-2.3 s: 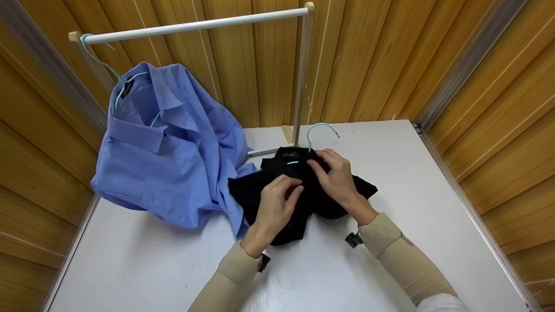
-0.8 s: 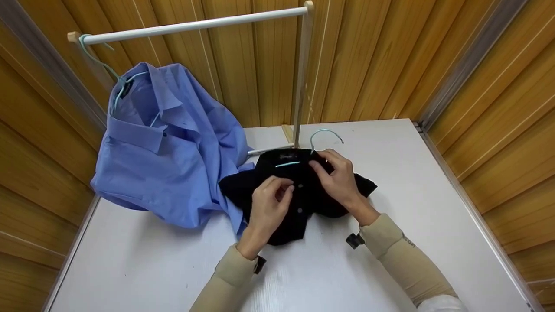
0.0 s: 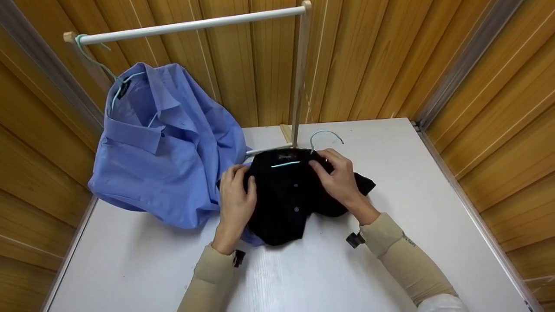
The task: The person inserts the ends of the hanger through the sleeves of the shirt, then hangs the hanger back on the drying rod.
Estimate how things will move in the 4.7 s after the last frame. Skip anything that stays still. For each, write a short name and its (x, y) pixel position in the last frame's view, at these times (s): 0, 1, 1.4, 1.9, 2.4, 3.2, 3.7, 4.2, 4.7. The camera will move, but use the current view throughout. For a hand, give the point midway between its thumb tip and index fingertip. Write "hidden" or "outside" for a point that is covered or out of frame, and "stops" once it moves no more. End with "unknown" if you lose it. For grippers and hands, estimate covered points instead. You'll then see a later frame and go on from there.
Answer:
light teal clothes hanger: (312, 152) (307, 156) (308, 156) (306, 156) (300, 154) (309, 151) stops
left hand: (256, 174) (264, 182) (263, 180) (262, 179) (256, 177) (252, 182) (248, 179) (250, 186) (254, 193)
right hand: (315, 162) (311, 166) (313, 166) (319, 165) (327, 163) (336, 161) stops

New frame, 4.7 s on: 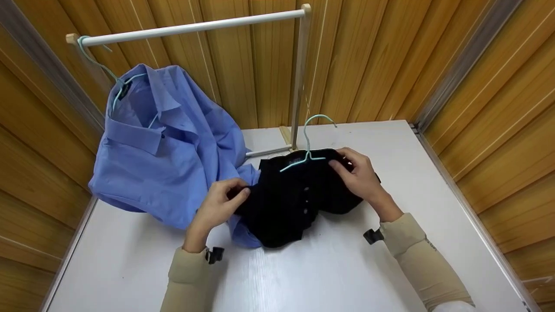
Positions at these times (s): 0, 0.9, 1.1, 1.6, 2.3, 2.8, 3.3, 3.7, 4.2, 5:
black button-up shirt: (298, 194) (290, 192) (288, 190) (287, 191) (284, 189) (276, 182) (266, 179) (260, 177) (250, 172) (233, 166)
light teal clothes hanger: (308, 154) (291, 149) (285, 144) (283, 144) (281, 142) (254, 132) (239, 130) (226, 127) (204, 121) (170, 109)
left hand: (254, 194) (238, 189) (234, 188) (242, 195) (242, 199) (231, 196) (220, 197) (209, 196) (195, 196) (172, 189)
right hand: (335, 162) (336, 162) (339, 162) (341, 164) (340, 168) (341, 170) (341, 173) (341, 174) (341, 176) (341, 179)

